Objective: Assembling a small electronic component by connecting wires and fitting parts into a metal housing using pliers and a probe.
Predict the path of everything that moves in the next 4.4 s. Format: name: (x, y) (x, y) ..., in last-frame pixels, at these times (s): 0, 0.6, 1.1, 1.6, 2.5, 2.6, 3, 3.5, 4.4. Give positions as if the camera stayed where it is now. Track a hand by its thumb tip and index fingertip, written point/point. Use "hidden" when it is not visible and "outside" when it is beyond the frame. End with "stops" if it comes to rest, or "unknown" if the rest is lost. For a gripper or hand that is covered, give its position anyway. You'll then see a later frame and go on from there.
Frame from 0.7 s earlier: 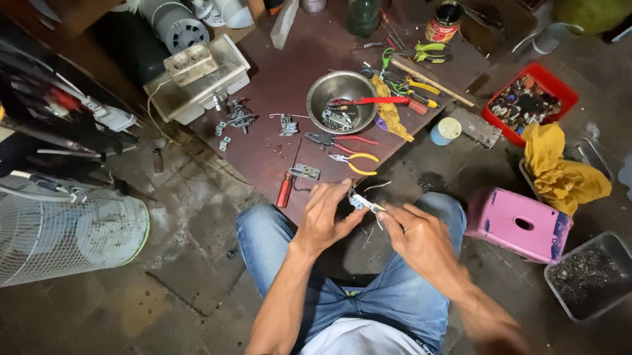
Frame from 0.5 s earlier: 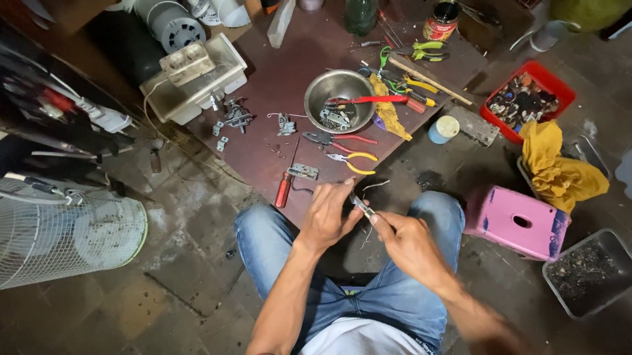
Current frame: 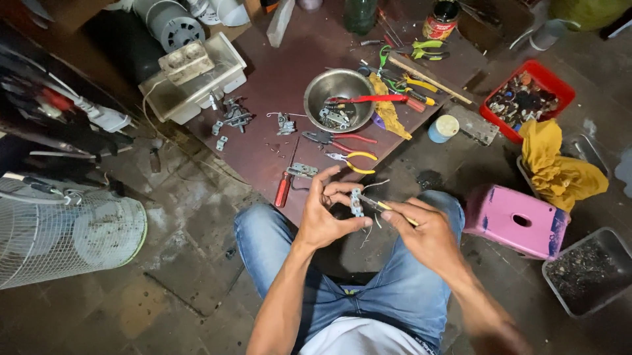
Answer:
small grey metal component: (357, 203) (363, 211) (361, 211) (359, 213) (352, 208) (351, 209) (316, 191) (295, 197) (339, 190)
yellow utility knife: (388, 209) (392, 217) (398, 213) (392, 223) (386, 210) (386, 211) (387, 205) (366, 211) (374, 207)
left hand: (370, 224)/(338, 168) (374, 233)/(351, 178) (372, 234)/(349, 176) (369, 238)/(353, 184) (361, 228)/(351, 183) (361, 230)/(351, 183) (320, 201)/(310, 172) (272, 198)/(306, 180) (317, 188)/(344, 182)
right hand: (384, 214)/(380, 204) (390, 222)/(385, 216) (395, 219)/(390, 212) (391, 224)/(386, 224) (387, 213)/(388, 210) (386, 215)/(388, 212) (391, 212)/(389, 206) (364, 201)/(363, 202) (372, 209)/(365, 196)

